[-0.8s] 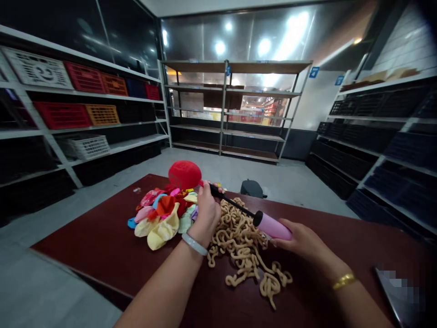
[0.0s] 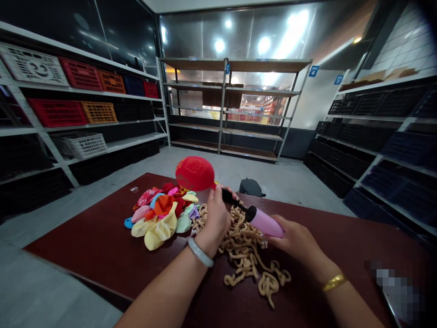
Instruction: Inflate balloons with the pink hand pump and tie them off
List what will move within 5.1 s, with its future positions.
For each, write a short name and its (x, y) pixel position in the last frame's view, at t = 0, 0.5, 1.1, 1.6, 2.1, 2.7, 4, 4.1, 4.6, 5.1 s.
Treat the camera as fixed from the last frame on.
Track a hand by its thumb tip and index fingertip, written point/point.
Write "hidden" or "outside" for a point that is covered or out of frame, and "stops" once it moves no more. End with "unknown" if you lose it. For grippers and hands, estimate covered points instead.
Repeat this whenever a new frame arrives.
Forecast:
red balloon: (195, 173) (198, 180) (199, 171) (170, 168) (203, 179) (167, 171) (164, 169) (172, 164) (211, 184) (173, 165)
left hand: (222, 184)/(222, 189) (226, 187)/(224, 191) (226, 184)/(224, 188) (205, 174)/(206, 177) (238, 191)/(238, 194) (202, 173)/(201, 177) (201, 177)/(199, 176) (202, 177)/(202, 179) (237, 193)/(235, 198) (203, 173)/(201, 177)
right hand: (266, 236)/(266, 221) (275, 234)/(275, 220) (261, 234)/(265, 221) (273, 234)/(270, 212) (261, 234)/(264, 215) (266, 236)/(265, 216) (263, 241)/(262, 217) (264, 240)/(262, 218) (259, 239)/(260, 216) (268, 240)/(264, 218)

